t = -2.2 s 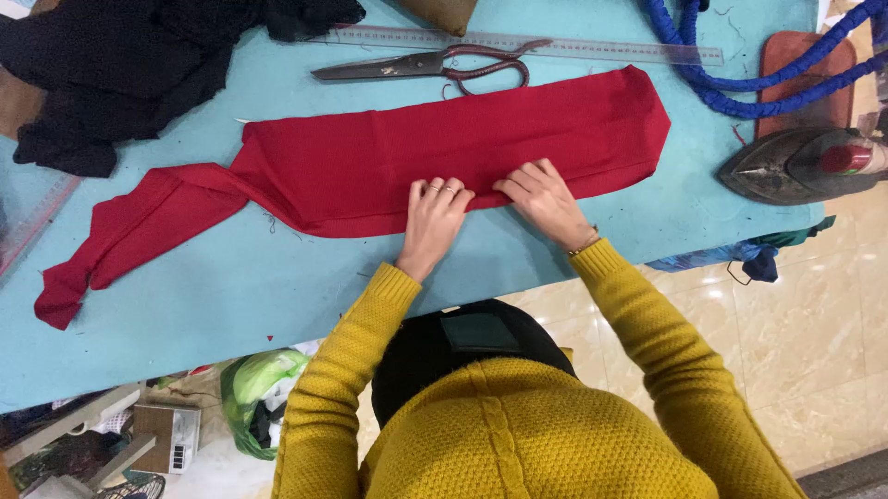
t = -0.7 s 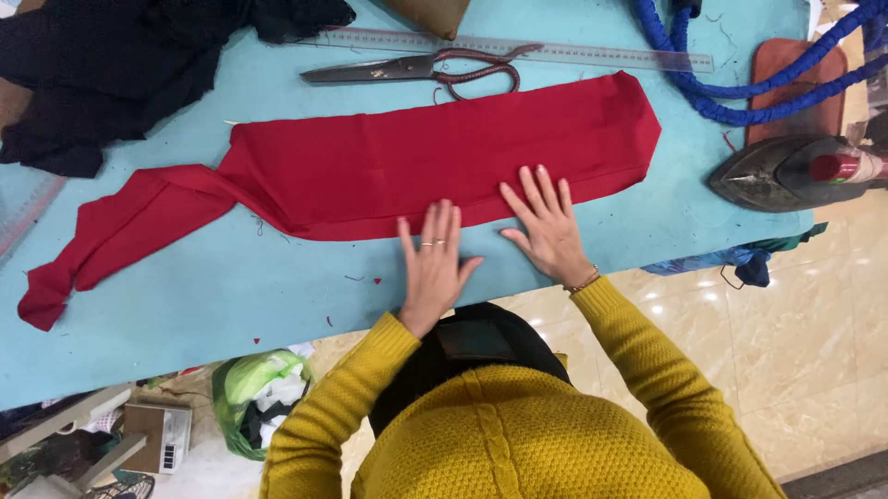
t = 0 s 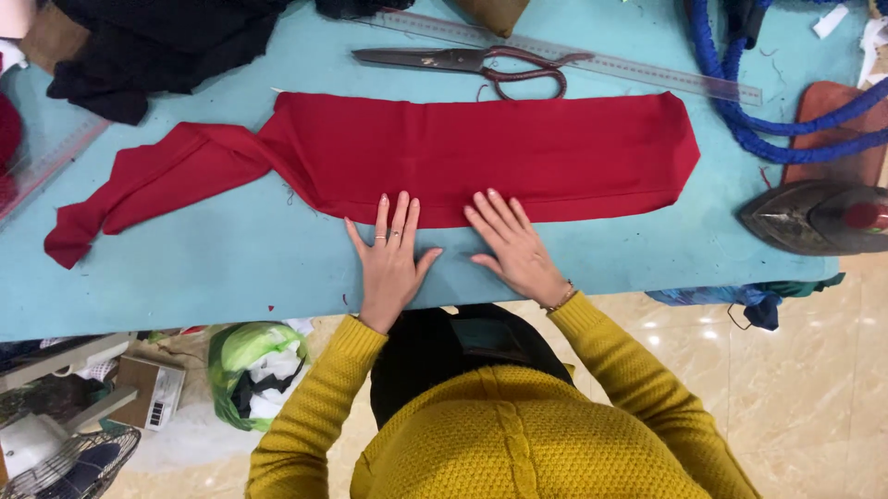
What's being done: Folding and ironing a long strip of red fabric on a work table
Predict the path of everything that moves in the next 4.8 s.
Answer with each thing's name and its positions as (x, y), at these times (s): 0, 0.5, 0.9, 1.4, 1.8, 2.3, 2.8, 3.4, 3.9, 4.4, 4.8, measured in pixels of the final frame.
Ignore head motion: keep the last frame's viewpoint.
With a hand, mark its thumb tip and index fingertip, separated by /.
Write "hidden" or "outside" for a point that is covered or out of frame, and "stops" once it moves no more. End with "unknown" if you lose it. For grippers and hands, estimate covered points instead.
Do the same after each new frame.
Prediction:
left hand: (443, 249)/(418, 200) (437, 243)/(419, 198) (397, 225)/(352, 187) (440, 265)/(414, 214) (453, 265)/(429, 214) (487, 270)/(479, 216) (506, 262)/(499, 208) (503, 249)/(500, 208) (501, 204)/(496, 202) (490, 210)/(495, 199) (492, 203)/(499, 201)
right hand: (466, 259)/(462, 210) (455, 256)/(450, 209) (454, 249)/(449, 205) (422, 234)/(407, 202) (460, 184)/(452, 156) (421, 134)/(406, 100) (519, 180)/(516, 142) (546, 234)/(547, 194) (509, 226)/(513, 199) (511, 215)/(514, 197) (527, 203)/(525, 198)

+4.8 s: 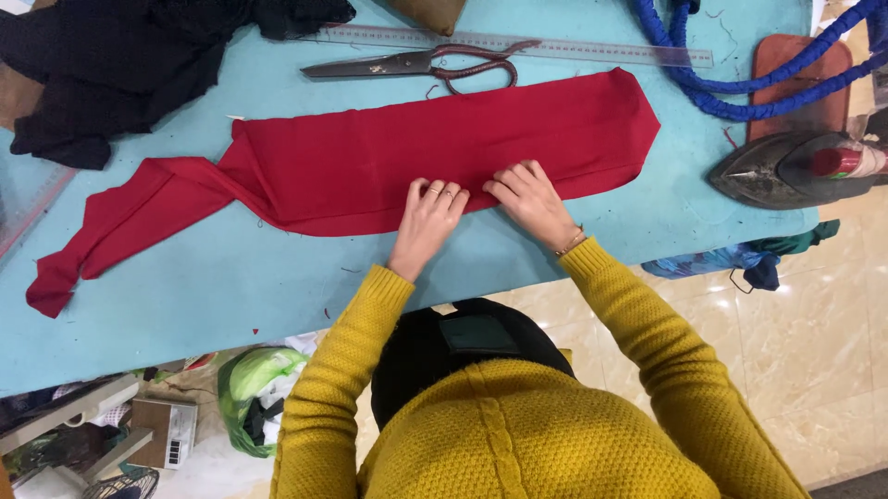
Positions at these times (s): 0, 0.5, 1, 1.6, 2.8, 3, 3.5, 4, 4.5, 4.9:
steam iron with red handle: (794, 169) (794, 169) (794, 169) (804, 164) (522, 204) (490, 207) (423, 213) (470, 212) (528, 211) (473, 202)
left hand: (458, 198)/(464, 195) (487, 248)/(469, 200) (514, 252)/(501, 194) (508, 241)/(483, 189) (386, 253)/(350, 218) (363, 252)/(328, 217) (328, 247)/(290, 219) (347, 241)/(326, 212) (415, 231)/(409, 173) (394, 211)/(388, 163)
right hand: (492, 192)/(489, 188) (547, 214)/(546, 192) (621, 201)/(651, 155) (816, 180)/(854, 153) (507, 211)/(524, 184) (475, 215)/(492, 188) (399, 222)/(417, 193) (450, 225)/(471, 196) (511, 222)/(534, 196) (447, 218)/(475, 192)

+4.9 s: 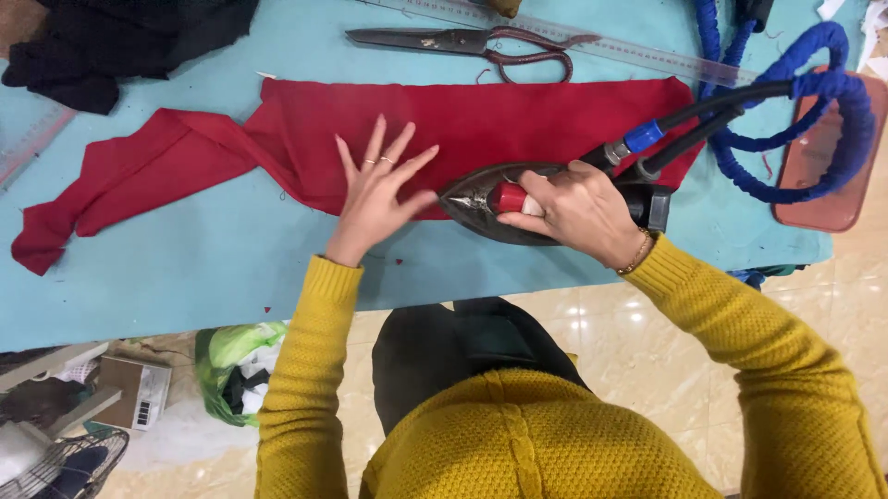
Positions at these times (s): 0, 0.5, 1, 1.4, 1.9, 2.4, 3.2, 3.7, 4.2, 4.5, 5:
long red fabric strip: (423, 139) (423, 139) (423, 139) (423, 139) (423, 139) (423, 139) (429, 147) (421, 145) (401, 234) (389, 198) (389, 195)
steam iron with red handle: (530, 204) (528, 213) (615, 237) (611, 215) (647, 240) (832, 226) (832, 213) stops
left hand: (436, 201)/(438, 149) (408, 196)/(423, 154) (546, 164)/(571, 148) (546, 144)/(573, 125) (530, 150)/(550, 116) (550, 226)/(568, 175) (481, 223)/(491, 193) (402, 204)/(402, 200) (240, 159)/(246, 168) (231, 145)/(227, 147) (322, 155)/(315, 145)
right hand: (502, 217)/(534, 193) (501, 229)/(531, 203) (598, 257)/(634, 227) (592, 228)/(628, 200) (633, 264)/(662, 226) (865, 215)/(867, 210) (672, 201)/(676, 183) (697, 180)/(693, 177) (643, 198)/(643, 198) (621, 166)/(622, 155) (612, 179)/(617, 169)

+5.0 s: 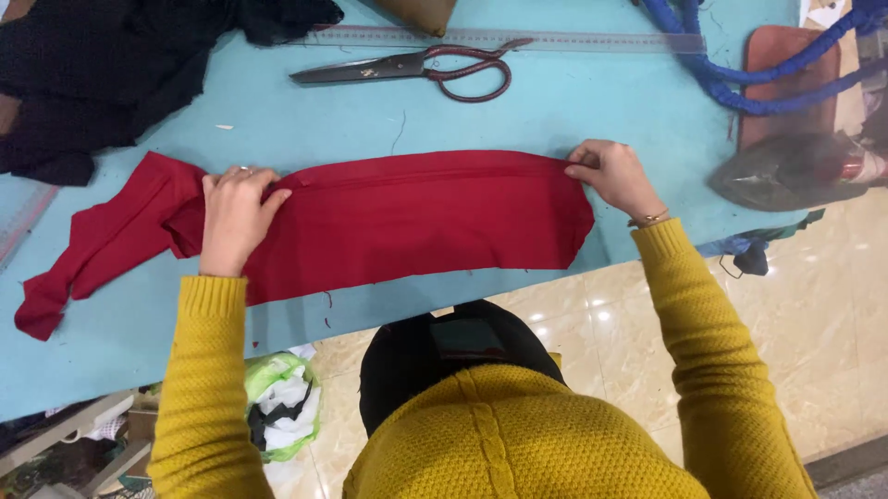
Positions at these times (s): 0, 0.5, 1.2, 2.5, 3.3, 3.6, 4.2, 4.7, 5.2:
long red fabric strip: (361, 222) (380, 129) (375, 194) (361, 195) stops
steam iron with red handle: (798, 172) (798, 172) (798, 172) (798, 172) (798, 172) (800, 174) (723, 208) (538, 221) (449, 229)
left hand: (288, 195)/(279, 187) (244, 156)/(244, 155) (337, 271)/(338, 250) (419, 273)/(394, 230) (484, 267)/(470, 215) (527, 266)/(520, 209) (440, 271)/(407, 227) (379, 283)/(348, 248) (345, 287)/(314, 258)
right hand: (569, 174)/(572, 164) (625, 96)/(633, 93) (612, 195)/(608, 177) (507, 241)/(507, 200) (540, 234)/(547, 196) (804, 198)/(877, 132) (724, 219)/(737, 162) (509, 237)/(528, 211) (397, 258)/(416, 229)

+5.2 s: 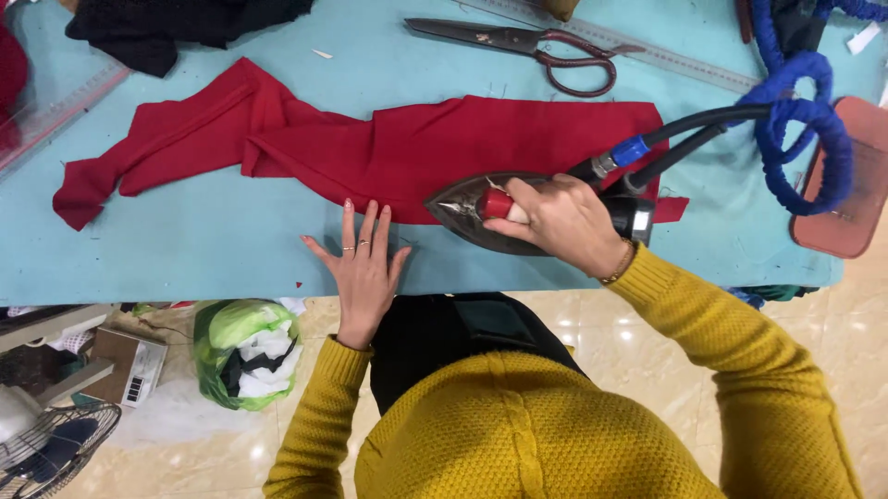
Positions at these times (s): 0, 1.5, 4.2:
long red fabric strip: (437, 155) (437, 155) (456, 154)
steam iron with red handle: (516, 212) (586, 220) (809, 204)
left hand: (411, 244)/(389, 206) (394, 262)/(372, 237) (370, 163)/(352, 131)
right hand: (489, 225)/(515, 200) (567, 235)/(597, 215) (666, 183)/(684, 160)

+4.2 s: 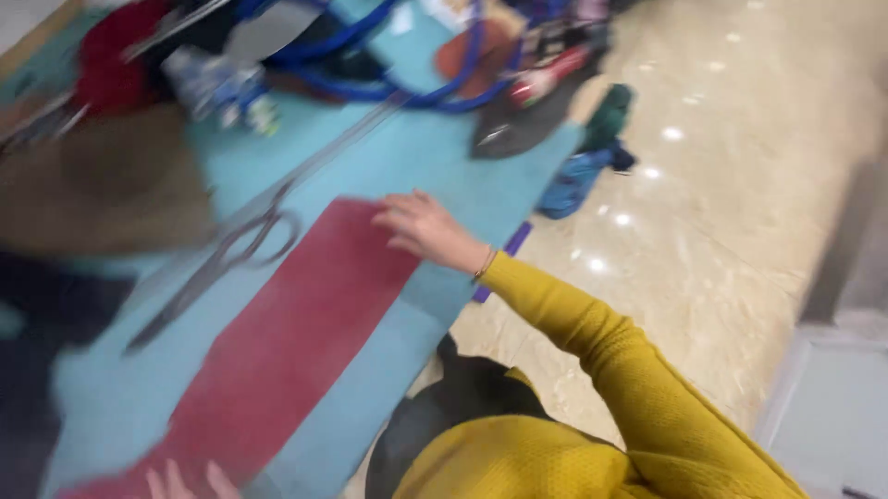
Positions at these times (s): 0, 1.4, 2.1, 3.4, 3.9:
long red fabric strip: (271, 367) (219, 434) outside (249, 492) (232, 451)
left hand: (208, 461)/(168, 463) outside outside outside outside
right hand: (389, 241)/(378, 222) (403, 255)/(399, 256) (458, 193)/(452, 190) (470, 149)/(472, 153) (404, 182)/(408, 184)

